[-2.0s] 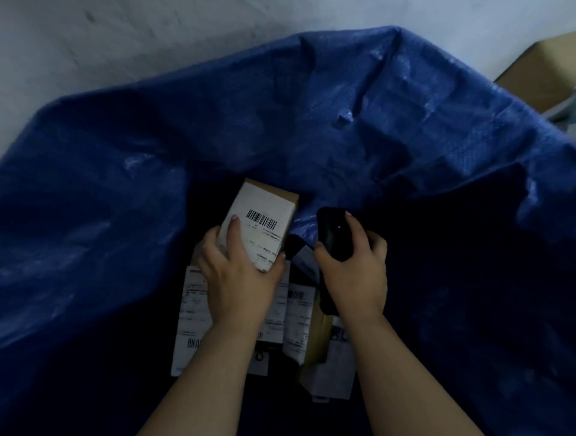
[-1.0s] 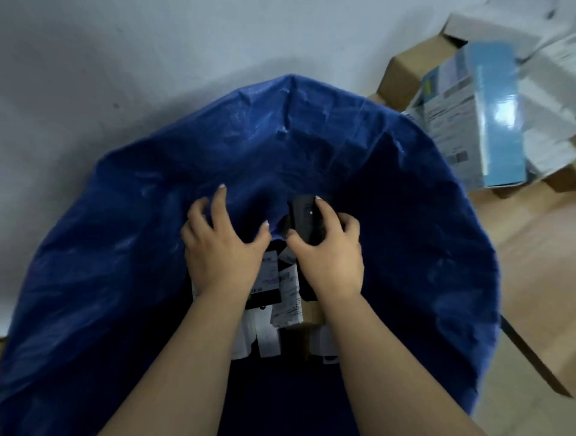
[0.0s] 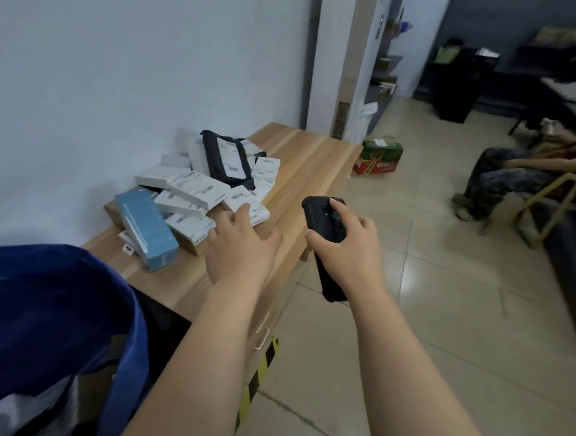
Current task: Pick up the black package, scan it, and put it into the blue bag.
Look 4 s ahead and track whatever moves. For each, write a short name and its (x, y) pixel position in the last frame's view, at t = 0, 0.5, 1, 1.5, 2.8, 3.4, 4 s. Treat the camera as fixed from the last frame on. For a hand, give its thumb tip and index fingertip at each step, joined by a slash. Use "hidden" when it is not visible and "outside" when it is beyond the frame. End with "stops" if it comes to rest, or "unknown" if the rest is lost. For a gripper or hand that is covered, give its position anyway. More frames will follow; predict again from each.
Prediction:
black handheld scanner: (326, 245) (404, 187) (383, 134) (350, 111) (257, 139) (256, 143) (259, 124)
large black mailer package: (228, 160) (228, 160) (228, 160) (228, 160) (227, 155) (224, 161) (224, 134)
left hand: (274, 223)/(243, 198) (355, 168)/(329, 148) (342, 124)/(323, 110) (319, 108)/(299, 101) (241, 157)/(215, 145) (241, 169)/(214, 149) (241, 145)/(216, 115)
right hand: (310, 229)/(331, 195) (394, 172)/(414, 152) (376, 122)/(389, 109) (343, 103)/(346, 92) (249, 136)/(245, 127) (249, 142)/(244, 133) (256, 124)/(242, 114)

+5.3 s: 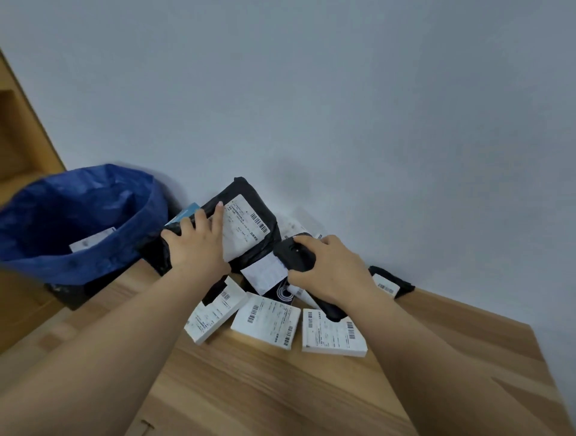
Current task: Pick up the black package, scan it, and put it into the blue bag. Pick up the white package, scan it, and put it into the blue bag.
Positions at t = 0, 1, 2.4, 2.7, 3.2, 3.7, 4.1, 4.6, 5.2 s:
black handheld scanner: (306, 272) outside (72, 182) (101, 199) (122, 237) (118, 240) (95, 214) (65, 198) outside
large black mailer package: (225, 232) outside (31, 169) (77, 199) (104, 229) (105, 235) (99, 242) stops
left hand: (234, 261)/(216, 197) outside (34, 185)/(35, 159) (70, 211)/(77, 189) (95, 237)/(104, 219) (99, 238)/(110, 226) (92, 202)/(106, 191) (76, 188)/(99, 173) (20, 275)/(59, 245)
right hand: (290, 270)/(292, 232) outside (63, 179)/(86, 167) (93, 196)/(116, 188) (118, 231)/(140, 229) (114, 234)/(137, 233) (92, 209)/(115, 205) (62, 192)/(86, 185) outside

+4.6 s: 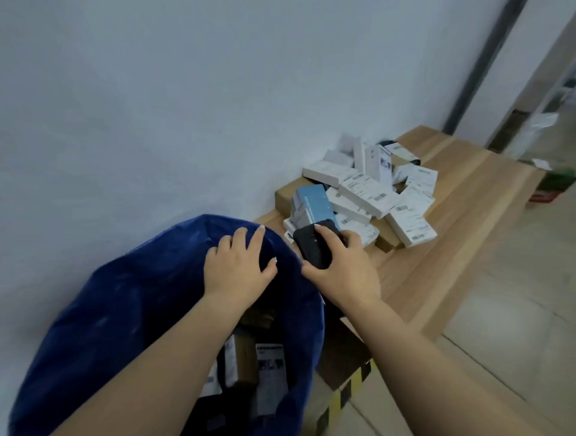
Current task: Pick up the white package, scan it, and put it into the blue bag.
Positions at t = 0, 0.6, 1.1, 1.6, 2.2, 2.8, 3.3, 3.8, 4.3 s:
black handheld scanner: (320, 256) outside outside outside (482, 165) (450, 195) (454, 190) (500, 156) (555, 119)
white box with barcode label: (410, 225) (410, 225) (410, 225) (410, 225) (410, 225) (404, 218) (410, 215) (470, 172) (523, 135)
left hand: (274, 258)/(257, 224) (515, 239)/(496, 199) (541, 229)/(524, 197) (531, 159)/(506, 145) (464, 185)/(435, 184) (429, 223)/(396, 225) (432, 222)/(405, 220) (483, 186)/(475, 166) (529, 161)/(547, 116)
right hand: (302, 260)/(317, 222) outside outside outside (478, 163)/(462, 147) (444, 193)/(429, 181) (449, 189)/(433, 177) (503, 156)/(481, 143) (568, 121)/(543, 108)

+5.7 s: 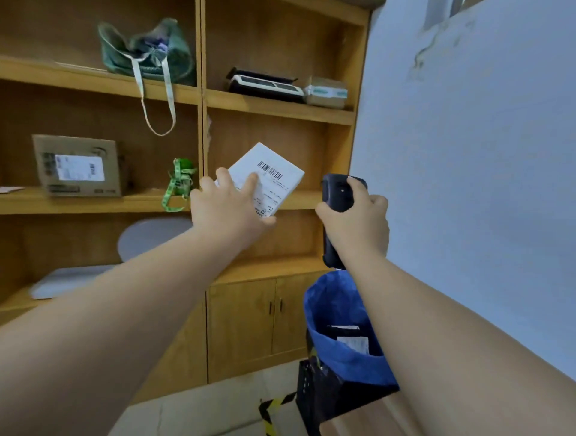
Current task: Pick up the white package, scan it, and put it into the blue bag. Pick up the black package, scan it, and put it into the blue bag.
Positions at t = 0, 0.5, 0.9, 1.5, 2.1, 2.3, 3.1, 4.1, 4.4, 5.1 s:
black handheld scanner: (340, 218) (332, 194) (360, 199) (381, 239) (372, 322) (367, 338) (362, 325) (377, 292) (383, 356) hidden
white box with barcode label: (261, 183) (284, 171) (324, 178) (364, 227) (357, 309) (356, 327) (353, 312) hidden hidden hidden
left hand: (277, 210)/(253, 166) (292, 189)/(279, 160) (328, 191)/(321, 170) (362, 238)/(366, 224) (353, 317)/(359, 305) (353, 334)/(358, 322) (355, 312)/(362, 306) (390, 282)/(418, 274) (417, 331)/(461, 324) unknown
right hand: (324, 199)/(353, 174) (322, 181)/(341, 166) (352, 190)/(368, 176) (378, 234)/(395, 226) (371, 314)/(388, 318) (366, 331)/(384, 337) (363, 316)/(381, 321) (383, 279)/(411, 278) (396, 334)/(438, 342) unknown

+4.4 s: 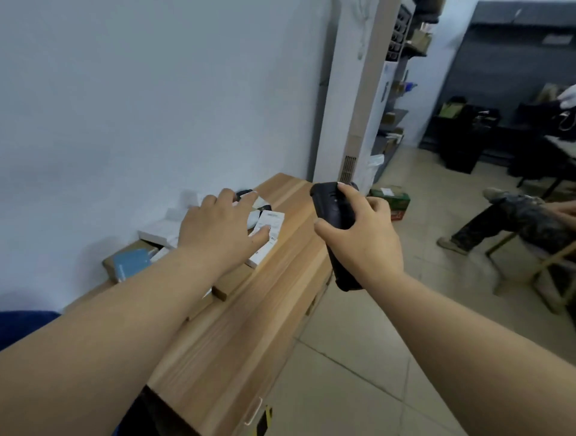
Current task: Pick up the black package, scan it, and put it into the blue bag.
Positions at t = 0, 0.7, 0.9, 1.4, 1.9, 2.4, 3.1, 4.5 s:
black handheld scanner: (338, 232) (412, 185) (400, 163) (368, 154) (332, 162) (300, 178) (283, 195) (297, 147)
small black mailer package: (257, 201) (257, 201) (257, 201) (257, 201) (257, 201) (257, 201) (255, 199) (268, 154)
left hand: (268, 221)/(254, 187) (364, 171)/(351, 152) (359, 155)/(347, 140) (335, 153)/(322, 145) (301, 168)/(287, 165) (280, 186)/(266, 186) (270, 204)/(254, 200) (283, 169)/(265, 145)
right hand: (320, 216)/(341, 178) (402, 174)/(414, 155) (392, 154)/(401, 139) (361, 148)/(363, 137) (325, 157)/(322, 149) (293, 175)/(287, 169) (276, 193)/(271, 188) (298, 145)/(282, 140)

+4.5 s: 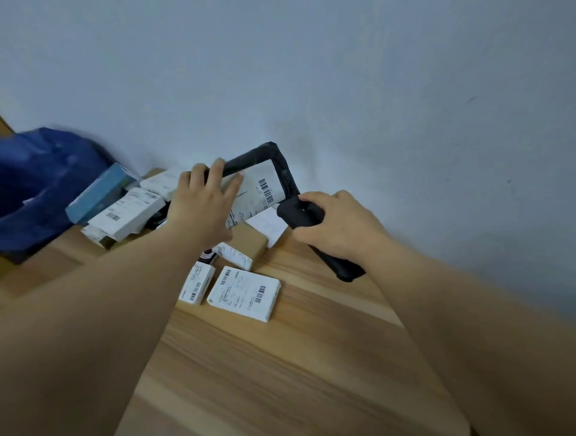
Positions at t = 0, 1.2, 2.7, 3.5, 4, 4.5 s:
black handheld scanner: (317, 236) (161, 253) outside outside outside (3, 175)
small black mailer package: (248, 191) (66, 209) outside outside outside (23, 160)
left hand: (234, 235)/(235, 170) (67, 260)/(23, 184) outside outside outside (9, 176)/(33, 157)
right hand: (294, 229)/(298, 191) (115, 255)/(120, 205) outside outside outside/(13, 144) (3, 168)/(21, 167)

